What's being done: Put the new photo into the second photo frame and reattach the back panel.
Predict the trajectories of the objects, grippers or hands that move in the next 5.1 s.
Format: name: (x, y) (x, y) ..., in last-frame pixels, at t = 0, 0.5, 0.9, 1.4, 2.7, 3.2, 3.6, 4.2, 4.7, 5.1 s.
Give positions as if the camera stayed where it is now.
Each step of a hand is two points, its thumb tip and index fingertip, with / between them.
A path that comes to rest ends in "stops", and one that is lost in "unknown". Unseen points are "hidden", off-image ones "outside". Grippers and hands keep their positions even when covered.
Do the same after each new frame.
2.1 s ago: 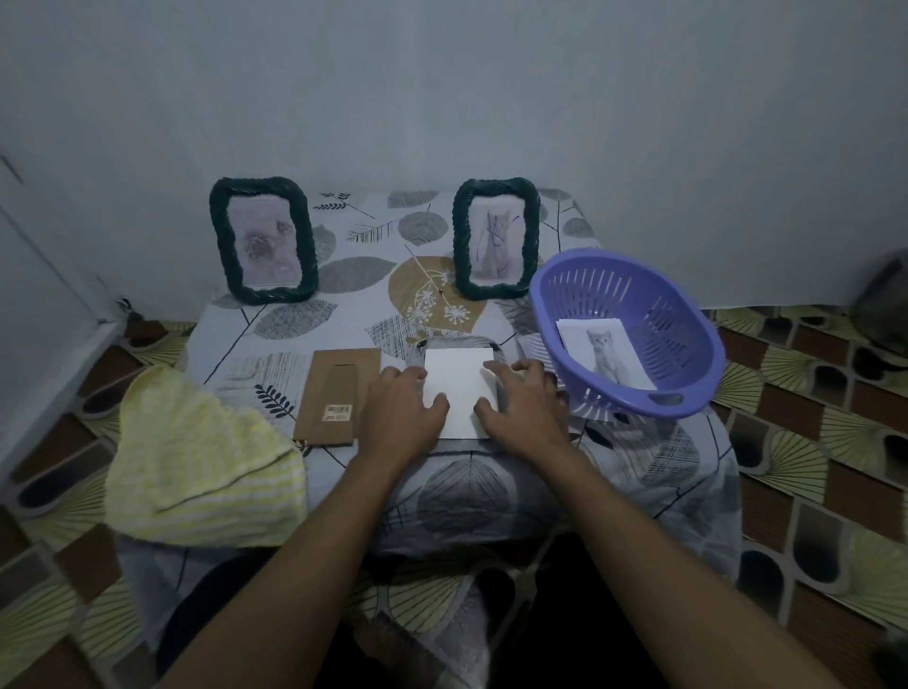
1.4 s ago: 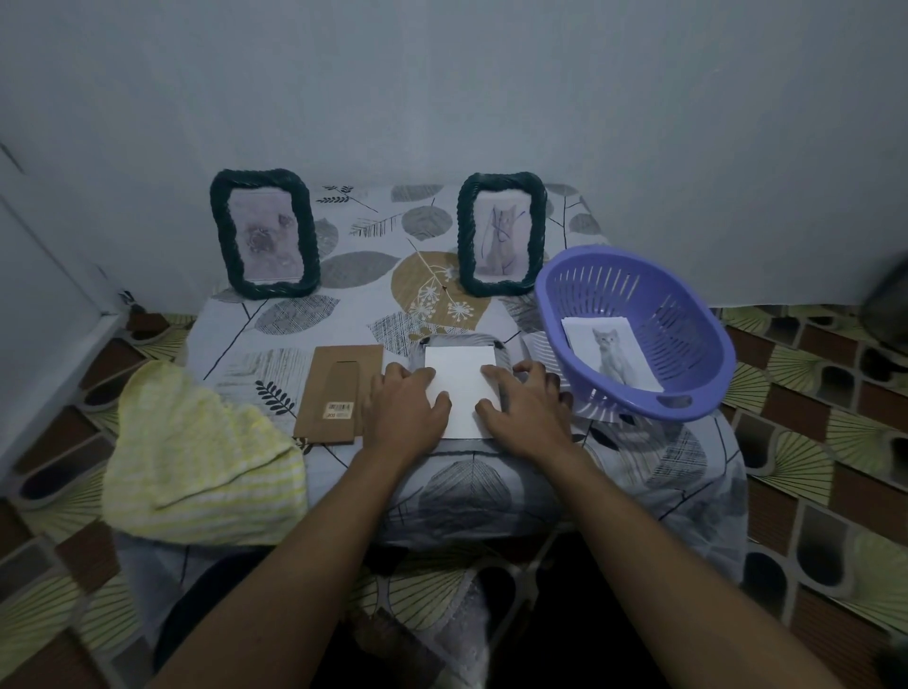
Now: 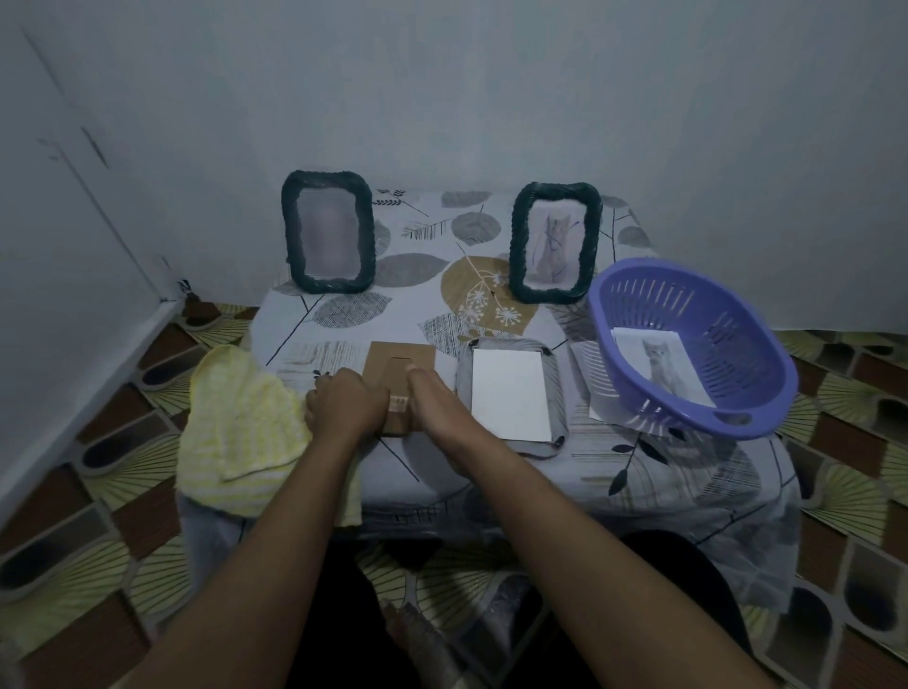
brown cardboard back panel: (396, 386) (406, 349) (498, 364) (516, 386) (508, 395) stops
left hand: (381, 389)/(364, 395) (361, 353)/(366, 335) (469, 369)/(463, 362) (494, 382)/(476, 373) (490, 389)/(468, 374) (489, 395)/(466, 374) (476, 392)/(464, 368) (485, 440)/(482, 393) (481, 411)/(482, 406) (475, 363)/(479, 357)
right hand: (406, 359)/(404, 383) (442, 351)/(451, 337) (526, 363)/(529, 348) (548, 382)/(553, 369) (544, 390)/(543, 388) (546, 391)/(547, 380) (542, 391)/(544, 373) (530, 439)/(529, 386) (532, 411)/(525, 398) (516, 385)/(519, 355)

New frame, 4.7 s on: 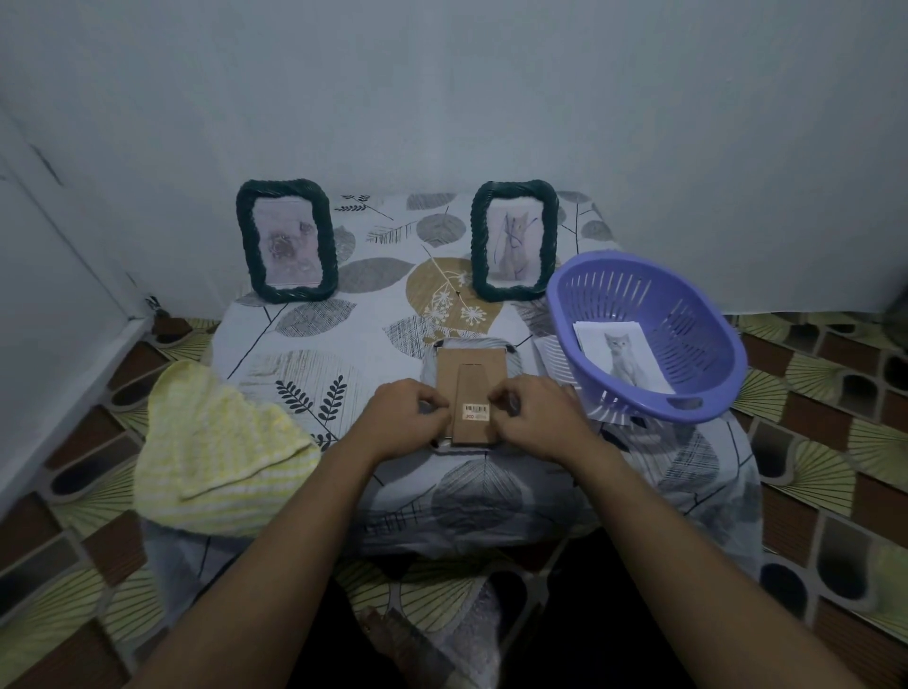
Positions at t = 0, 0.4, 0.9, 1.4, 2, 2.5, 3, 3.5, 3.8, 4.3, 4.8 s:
brown cardboard back panel: (471, 395) (467, 395) (453, 396) stops
left hand: (444, 411)/(446, 407) (437, 364)/(442, 357) (424, 359)/(424, 348) (423, 357)/(422, 352) (424, 348)/(423, 347) (424, 347)/(426, 347) (411, 353)/(412, 331) (444, 392)/(405, 352) stops
right hand: (493, 408)/(488, 396) (478, 383)/(481, 354) (459, 391)/(468, 359) (451, 393)/(462, 355) (450, 396)/(459, 357) (451, 396)/(460, 357) (451, 396)/(459, 357) (452, 391)/(460, 358) (466, 378)/(461, 362) (477, 354)/(492, 340) (473, 356)/(492, 341)

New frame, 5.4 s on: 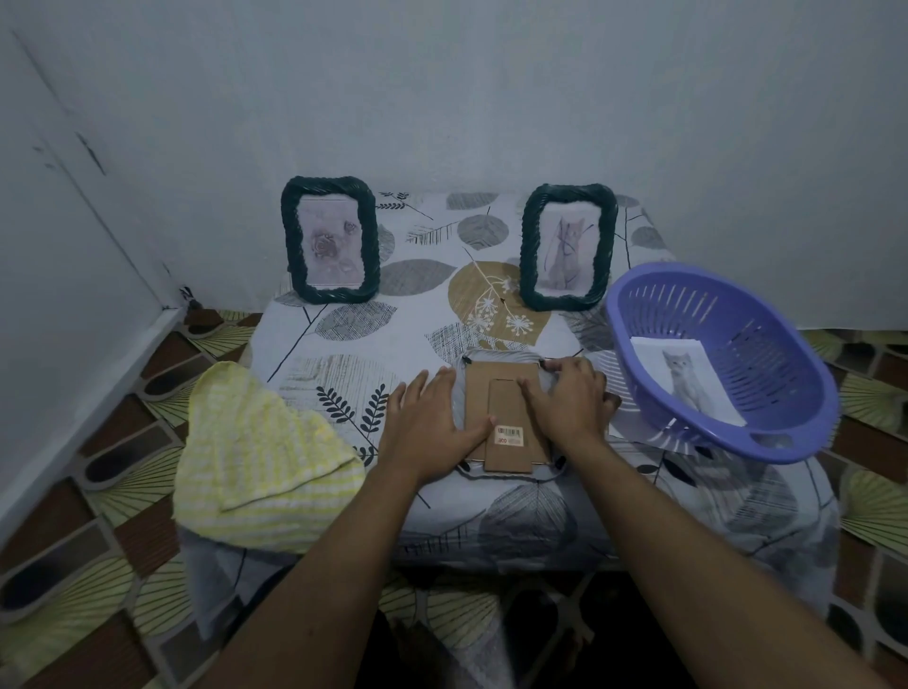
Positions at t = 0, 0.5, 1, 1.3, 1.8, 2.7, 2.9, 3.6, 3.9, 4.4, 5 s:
left hand: (493, 410)/(449, 362) (494, 411)/(449, 363) (494, 412)/(448, 364) (480, 410)/(465, 361) (480, 467)/(475, 446) (478, 451)/(460, 451) (475, 432)/(466, 437) (495, 424)/(446, 374) stops
right hand: (525, 372)/(548, 364) (532, 373)/(543, 364) (515, 399)/(520, 368) (512, 400)/(520, 369) (514, 400)/(520, 371) (514, 400)/(520, 371) (514, 400)/(520, 371) (514, 401)/(518, 374) (540, 417)/(527, 389) (545, 455)/(562, 448) (548, 451)/(558, 442)

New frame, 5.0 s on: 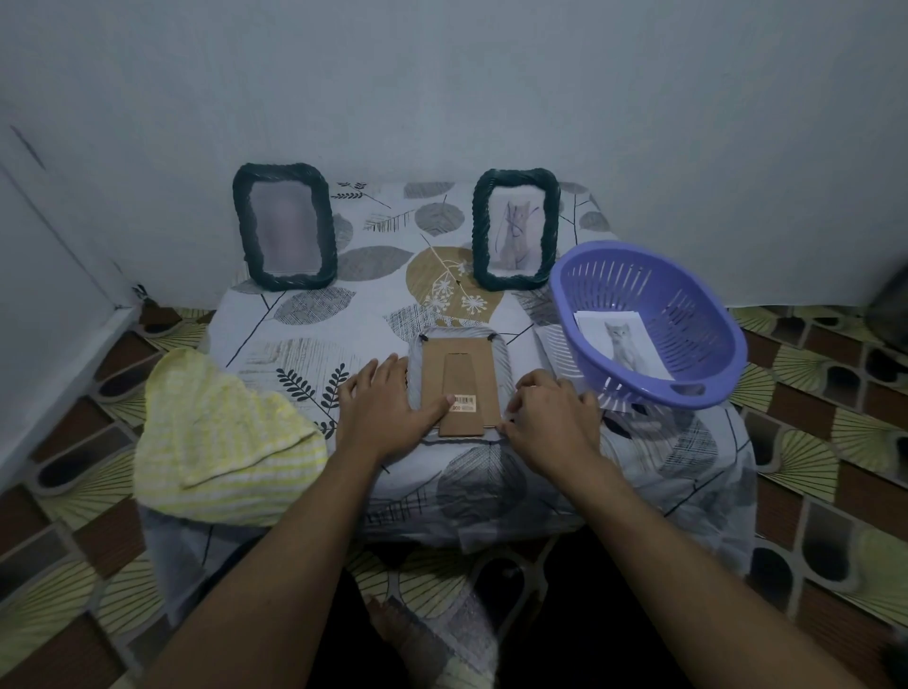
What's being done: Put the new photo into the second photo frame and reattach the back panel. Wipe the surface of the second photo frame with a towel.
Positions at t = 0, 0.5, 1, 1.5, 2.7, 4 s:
brown cardboard back panel: (460, 385) (460, 384) (459, 384) (460, 385) (404, 384) hidden
gray ribbed photo frame: (460, 385) (460, 385) (460, 385) (460, 385) (403, 382) (404, 388)
left hand: (448, 392)/(401, 352) (448, 394)/(403, 353) (448, 392)/(401, 351) (450, 394)/(403, 354) (362, 351)/(366, 342) (260, 399)/(235, 378)
right hand: (498, 414)/(508, 406) (497, 417)/(507, 408) (502, 422)/(491, 424) (528, 393)/(496, 373) (421, 392)/(415, 369) (446, 347)/(400, 356)

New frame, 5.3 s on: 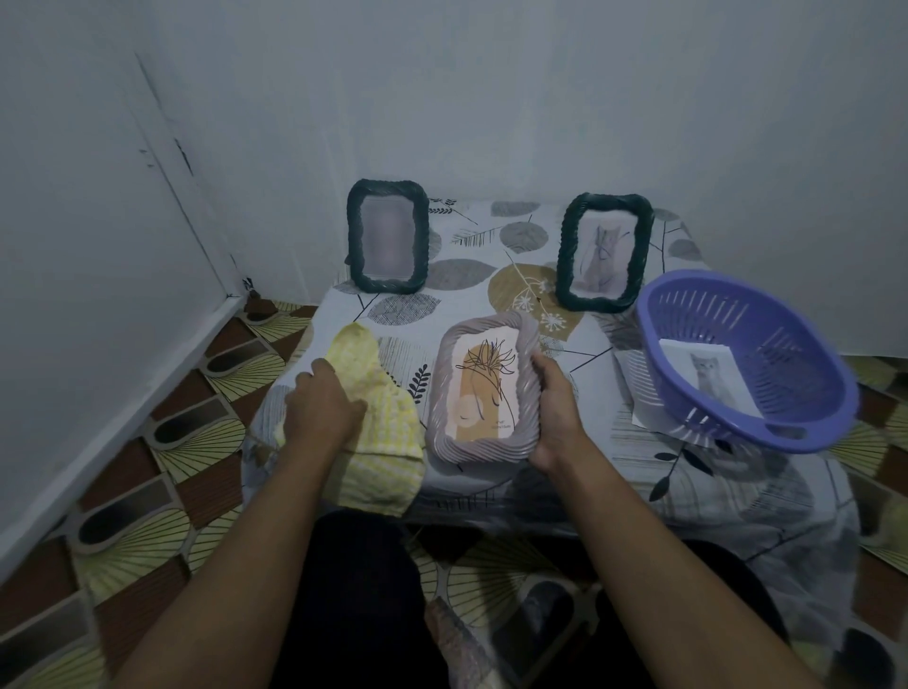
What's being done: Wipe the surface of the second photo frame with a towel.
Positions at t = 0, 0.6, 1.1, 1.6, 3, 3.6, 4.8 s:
gray ribbed photo frame: (484, 389) (483, 392) (485, 388) (498, 379) (522, 381) (523, 375) (553, 382)
photo with orange line art and white back: (482, 386) (483, 389) (485, 385) (498, 376) hidden hidden (552, 377)
yellow checked towel: (355, 422) (360, 429) (378, 422) (413, 404) (467, 389) (470, 368) (493, 402)
left hand: (365, 406)/(327, 378) (362, 392)/(325, 404) (365, 380)/(344, 363) (442, 312)/(457, 328) (539, 372)/(533, 314) (513, 334)/(493, 276) (501, 383)/(497, 348)
right hand: (530, 354)/(486, 361) (528, 357)/(484, 365) (529, 353)/(483, 359) (547, 340)/(491, 344) (571, 338)/(514, 334) (565, 330)/(512, 330) (610, 349)/(543, 347)

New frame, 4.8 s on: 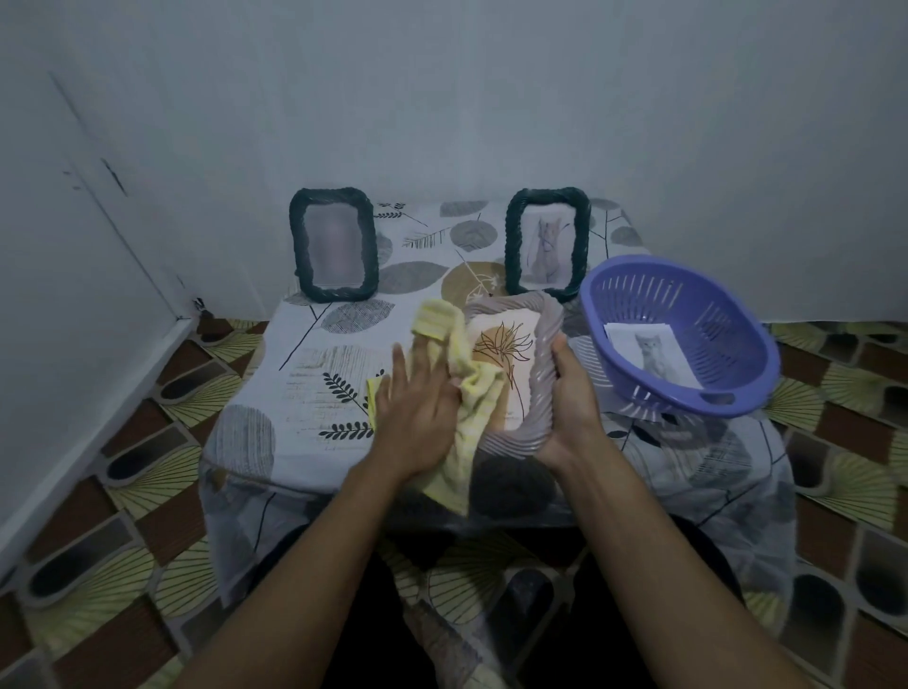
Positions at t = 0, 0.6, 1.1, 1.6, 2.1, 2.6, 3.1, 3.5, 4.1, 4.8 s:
gray ribbed photo frame: (504, 374) (508, 378) (500, 373) (483, 410) (474, 412) (498, 383) (494, 395) (466, 427) (468, 444) (470, 448)
photo with orange line art and white back: (502, 369) (513, 363) (503, 384) (492, 406) (481, 428) (502, 372) (493, 397) (485, 418) (473, 450) (469, 454)
yellow checked towel: (445, 399) (456, 394) (466, 400) (456, 395) (441, 367) (459, 391) (471, 417) (459, 393) stops
left hand: (452, 380)/(448, 346) (478, 400)/(472, 342) (511, 425)/(507, 362) (474, 373)/(447, 321) (442, 336)/(401, 297) (472, 400)/(468, 357) (513, 413)/(496, 376) (469, 335)/(438, 293) (462, 346)/(435, 306) (464, 343)/(451, 371)
right hand: (553, 337)/(492, 341) (543, 339)/(491, 347) (531, 327)/(485, 331) (484, 353)/(457, 369) (511, 355)/(470, 359) (531, 340)/(483, 346) (523, 345)/(484, 364) (487, 361)/(447, 366) (506, 379)/(466, 380) (513, 386)/(474, 394)

